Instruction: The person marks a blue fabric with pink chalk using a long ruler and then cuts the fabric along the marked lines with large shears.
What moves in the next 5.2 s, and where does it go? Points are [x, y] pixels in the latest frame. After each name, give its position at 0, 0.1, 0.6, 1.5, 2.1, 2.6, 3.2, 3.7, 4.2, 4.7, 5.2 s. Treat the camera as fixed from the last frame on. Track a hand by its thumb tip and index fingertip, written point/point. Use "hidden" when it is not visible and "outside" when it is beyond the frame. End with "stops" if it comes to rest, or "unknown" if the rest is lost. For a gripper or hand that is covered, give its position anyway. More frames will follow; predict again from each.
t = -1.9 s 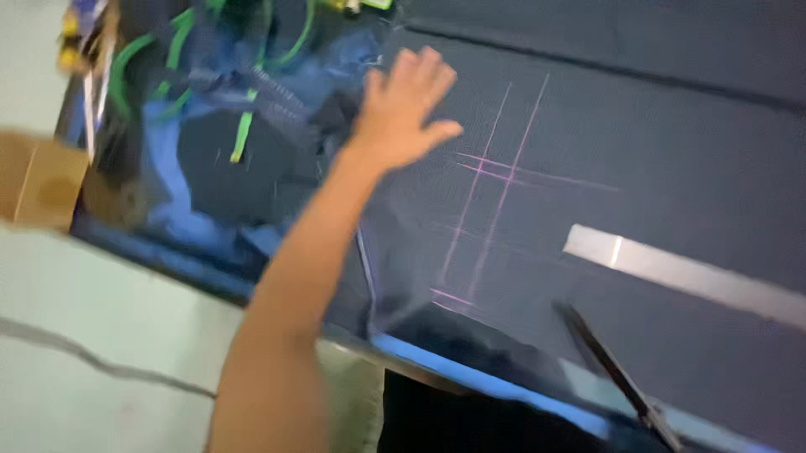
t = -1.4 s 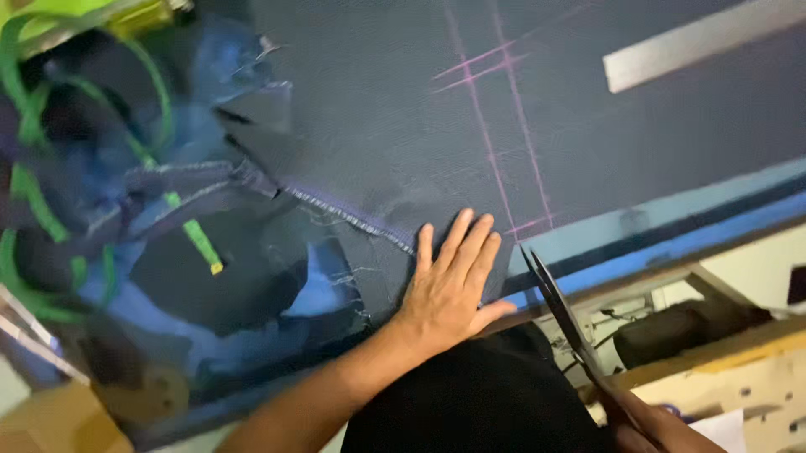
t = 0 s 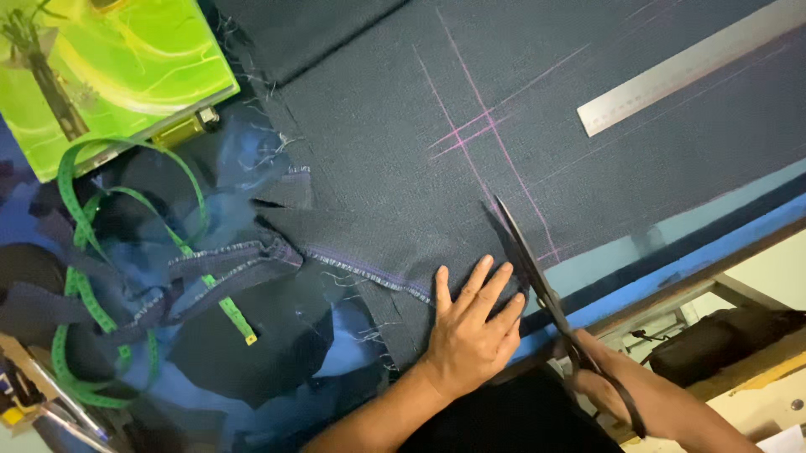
large dark tailor's shears: [549, 302] [544, 295] [533, 262] [517, 236] [568, 348] [670, 292] outside outside outside outside outside
large dark blue fabric: [403, 107] [403, 107] [403, 107] [403, 107] outside outside stops
left hand: [517, 317]/[521, 302] [516, 317]/[520, 302] [482, 217]/[454, 98] [477, 224]/[439, 94] [421, 33]/outside [513, 223]/[479, 157] [653, 139]/[623, 99] outside outside outside outside
right hand: [572, 374]/[565, 361] [569, 366]/[564, 365] [554, 326]/[541, 328] [534, 297]/[537, 302] [581, 401]/[587, 380] [655, 334]/[641, 329] outside outside outside outside outside

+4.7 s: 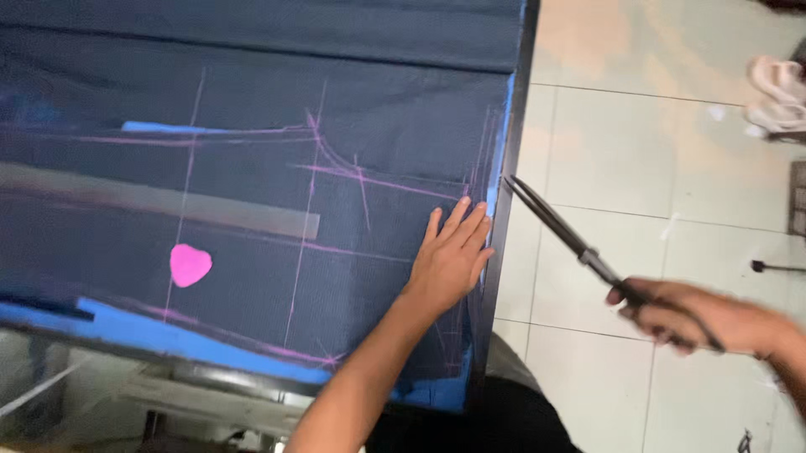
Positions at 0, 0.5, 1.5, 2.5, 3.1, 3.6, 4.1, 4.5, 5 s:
large dark tailor's shears: [594, 262] [583, 200] [590, 173] [648, 196] [609, 333] [594, 323] [594, 324] [590, 358] [590, 350]
narrow dark fabric scrap: hidden [497, 257] [497, 257] [521, 260] outside stops
left hand: [490, 252]/[488, 222] [496, 234]/[488, 213] [510, 188]/[429, 139] [529, 281]/[525, 283] [424, 394]/[424, 382] [441, 365]/[450, 351] [445, 369]/[449, 353] [435, 392]/[442, 383] [431, 392]/[446, 384]
right hand: [633, 314]/[605, 311] [649, 224]/[633, 232] [667, 184]/[648, 190] [694, 233]/[675, 232] [672, 362]/[665, 363] [658, 355]/[660, 355] [659, 356]/[665, 353] [655, 393]/[653, 391] [654, 380]/[660, 377]

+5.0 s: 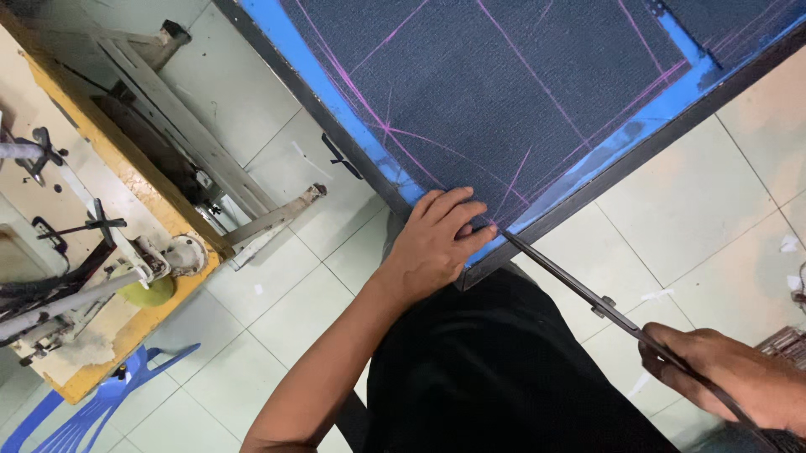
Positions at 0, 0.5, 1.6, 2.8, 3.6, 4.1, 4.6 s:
large dark tailor's shears: [608, 310] [742, 247] [741, 212] hidden hidden hidden outside
left hand: [467, 227]/[494, 229] [587, 105]/[625, 92] [638, 97]/[681, 77] [463, 156]/[412, 94] outside outside outside
right hand: [649, 367]/[655, 369] [747, 308]/[753, 329] [755, 274]/[778, 267] unknown

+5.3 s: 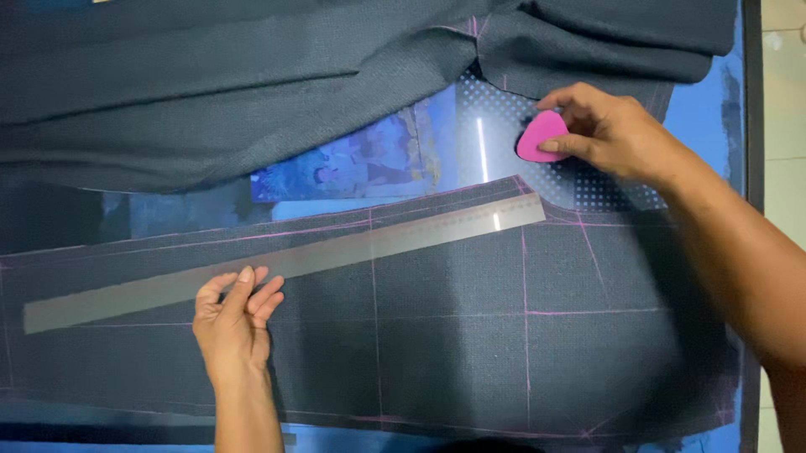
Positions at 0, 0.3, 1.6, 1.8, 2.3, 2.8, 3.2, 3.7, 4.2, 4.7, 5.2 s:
long metal ruler: [290, 262] [309, 240] [260, 234] [210, 238] [146, 234] [103, 235] [74, 238] [286, 153] [105, 210] [267, 234] [421, 219]
pink tailor's chalk: [543, 137] [553, 162] [392, 186] [381, 187] [281, 194] [148, 203] [91, 203] [286, 205] [127, 256] [708, 268] [735, 217]
left hand: [246, 272]/[234, 277] [287, 240]/[268, 247] [231, 239]/[215, 250] [167, 243]/[147, 257] [85, 241]/[67, 254] [33, 246]/[19, 246] outside [215, 154]/[202, 148] [53, 238]/[74, 220] [253, 247]/[238, 245] [437, 225]/[412, 224]
right hand: [545, 150]/[542, 111] [552, 170]/[537, 141] [398, 194]/[387, 171] [383, 195]/[375, 171] [286, 205]/[278, 179] [162, 212]/[145, 186] [103, 214]/[85, 189] [282, 212]/[282, 178] [143, 256]/[156, 247] [707, 258]/[704, 250] [733, 218]/[764, 194]

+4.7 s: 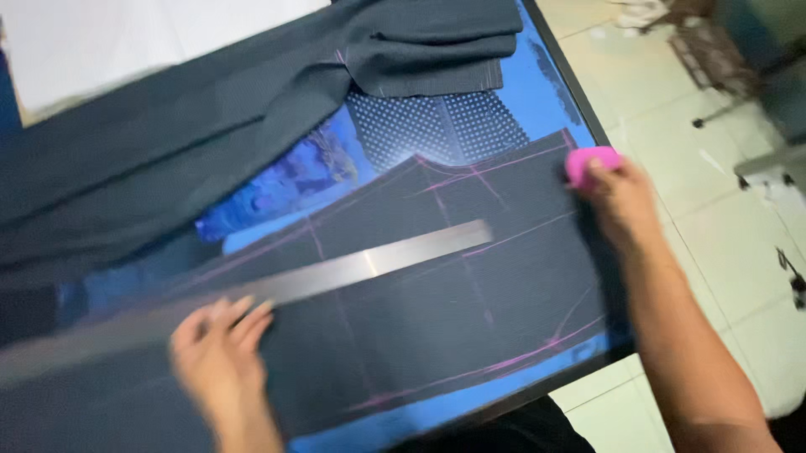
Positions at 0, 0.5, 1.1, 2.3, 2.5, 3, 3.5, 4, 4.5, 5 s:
long metal ruler: [233, 306] [392, 222] [400, 219] [374, 213] [361, 184] [588, 277] [579, 307] [587, 320] [583, 320] [525, 358]
pink tailor's chalk: [592, 167] [592, 128] [594, 123] [466, 155] [583, 91] [698, 289] [667, 318] [682, 299] [615, 345] [579, 370]
left hand: [220, 309]/[204, 314] [376, 221]/[355, 230] [379, 220]/[360, 230] [364, 211]/[347, 224] [345, 170]/[329, 173] [606, 267]/[602, 251] [604, 295]/[625, 269] [606, 305]/[628, 275] [603, 308]/[629, 280] [541, 343]/[568, 316]
right hand: [587, 161]/[584, 158] [593, 128]/[603, 104] [586, 126]/[594, 101] [471, 155]/[461, 143] [583, 99]/[593, 69] [707, 286]/[732, 273] [670, 313]/[677, 303] [681, 293]/[691, 285] [617, 341]/[625, 327] [585, 362]/[597, 351]

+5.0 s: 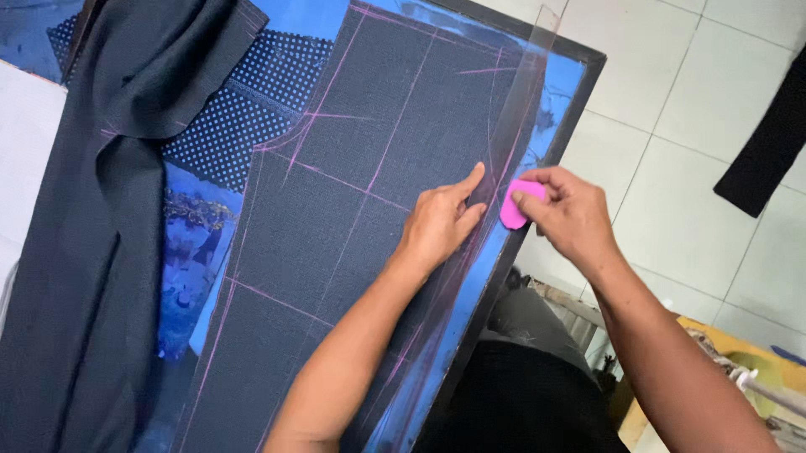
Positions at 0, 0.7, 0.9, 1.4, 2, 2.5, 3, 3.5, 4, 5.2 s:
long metal ruler: [476, 233] [423, 315] [384, 376] outside outside outside outside outside outside [384, 224]
pink tailor's chalk: [523, 204] [477, 286] [477, 289] [427, 364] outside outside outside outside outside [616, 157]
left hand: [478, 209]/[481, 168] [425, 300]/[436, 260] [387, 361]/[399, 322] [331, 451]/[341, 412] outside outside outside outside outside [531, 141]/[510, 145]
right hand: [521, 194]/[525, 176] [478, 280]/[482, 265] [474, 283]/[479, 271] [420, 362]/[427, 348] outside/[369, 446] outside outside outside outside [615, 154]/[613, 153]

